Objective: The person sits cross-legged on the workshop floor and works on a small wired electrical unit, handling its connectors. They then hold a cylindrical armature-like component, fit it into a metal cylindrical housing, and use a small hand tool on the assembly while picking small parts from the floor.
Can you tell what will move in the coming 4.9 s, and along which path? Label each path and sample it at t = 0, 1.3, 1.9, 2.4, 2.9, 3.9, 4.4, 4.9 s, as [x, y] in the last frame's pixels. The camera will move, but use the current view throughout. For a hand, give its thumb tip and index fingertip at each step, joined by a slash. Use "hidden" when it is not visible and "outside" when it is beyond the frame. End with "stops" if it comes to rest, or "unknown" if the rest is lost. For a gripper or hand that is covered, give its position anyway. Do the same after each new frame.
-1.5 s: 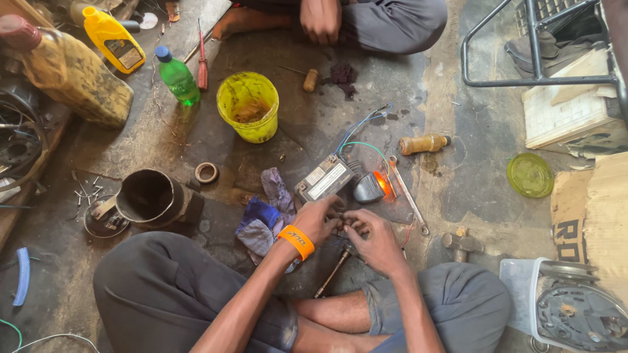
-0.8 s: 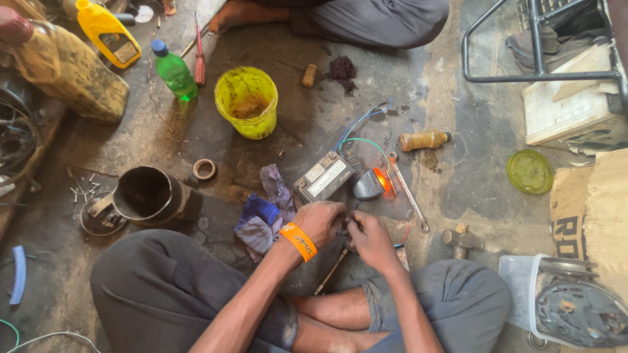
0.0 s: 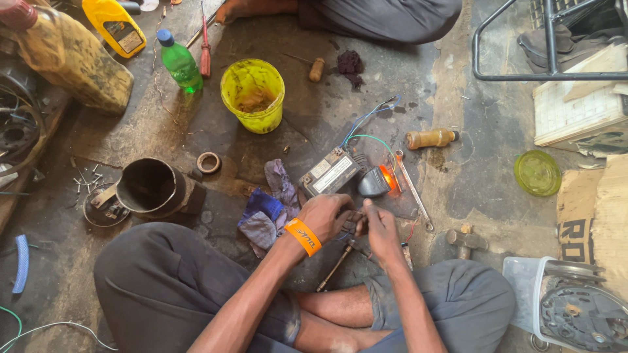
left hand: [349, 214]/[349, 209] [340, 212]/[346, 197] [341, 219]/[340, 214] [339, 217]/[342, 214] [343, 210]/[345, 216] stops
right hand: [368, 201]/[356, 220] [356, 221]/[353, 202] [344, 226]/[344, 211] [348, 225]/[347, 209] [352, 217]/[351, 208] stops

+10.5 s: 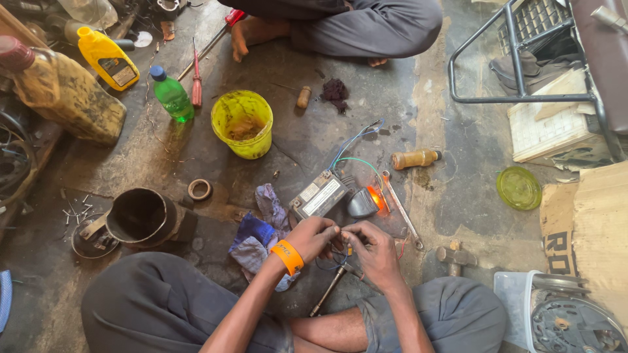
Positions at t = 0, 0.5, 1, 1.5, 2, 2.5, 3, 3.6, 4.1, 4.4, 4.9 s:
left hand: [338, 230]/[340, 241] [341, 240]/[340, 243] [337, 238]/[340, 234] [338, 230]/[337, 229] [335, 231]/[333, 228] [337, 232]/[334, 229] [337, 232]/[332, 232] stops
right hand: [346, 236]/[345, 232] [349, 238]/[350, 246] [351, 232]/[353, 245] [347, 232]/[345, 234] [345, 232]/[345, 234] [346, 233]/[346, 234] [345, 233]/[343, 236] stops

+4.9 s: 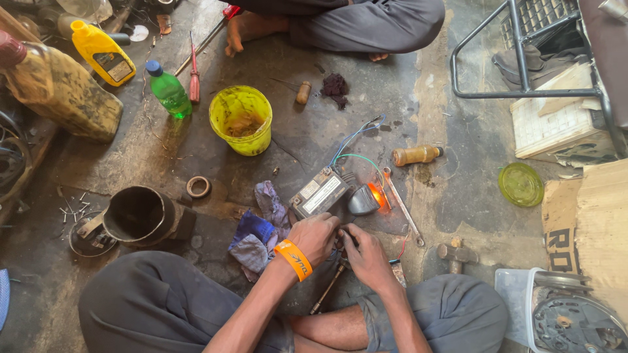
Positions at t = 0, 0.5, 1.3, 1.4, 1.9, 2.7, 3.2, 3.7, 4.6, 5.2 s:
left hand: [337, 232]/[331, 232] [338, 230]/[331, 227] [339, 225]/[337, 231] [343, 229]/[341, 233] [348, 239]/[343, 237] [344, 227]/[346, 242] [343, 237]/[341, 232] [346, 234]/[341, 231] [343, 229]/[339, 223] [342, 229]/[341, 222]
right hand: [344, 234]/[341, 235] [347, 229]/[347, 237] [350, 230]/[348, 228] [351, 228]/[351, 231] [354, 222]/[352, 239] [350, 224]/[351, 233] [352, 219]/[360, 239] [354, 219]/[354, 239] [350, 221]/[350, 236] [351, 222]/[348, 231]

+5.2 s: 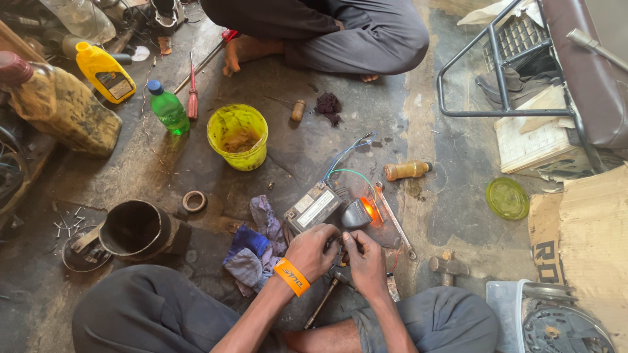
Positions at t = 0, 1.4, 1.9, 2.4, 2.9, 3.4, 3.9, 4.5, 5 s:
left hand: [336, 243]/[335, 235] [338, 241]/[339, 236] [331, 238]/[339, 237] [335, 244]/[334, 236] [335, 242]/[334, 235] [332, 237]/[331, 240] [336, 237]/[337, 245] [347, 247]/[341, 258] [338, 240]/[337, 247]

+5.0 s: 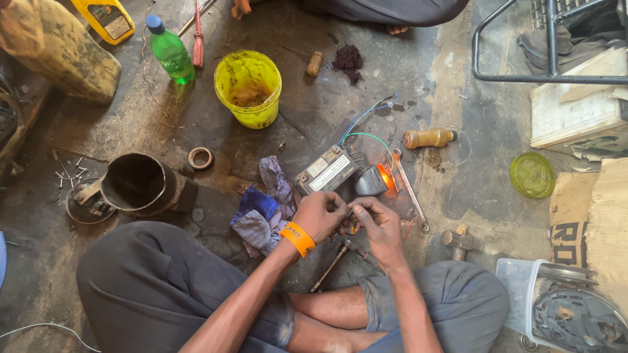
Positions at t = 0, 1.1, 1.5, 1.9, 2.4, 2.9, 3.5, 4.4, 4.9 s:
small dark electrical unit with wires and connectors: [348, 221] [350, 218] [350, 219] [351, 218] [338, 212] [347, 223] [352, 230] [344, 218] [344, 218]
left hand: [347, 208]/[344, 215] [350, 212]/[351, 214] [343, 203]/[348, 208] [329, 217]/[349, 207] [329, 210]/[339, 183] [344, 210]/[336, 179] [356, 224]/[341, 185] [340, 206]/[339, 207] [340, 210]/[338, 206]
right hand: [356, 209]/[350, 207] [364, 205]/[362, 200] [358, 212]/[359, 204] [385, 201]/[383, 195] [339, 217]/[336, 199] [341, 220]/[333, 213] [343, 226]/[332, 219] [349, 212]/[347, 207] [347, 214]/[348, 209]

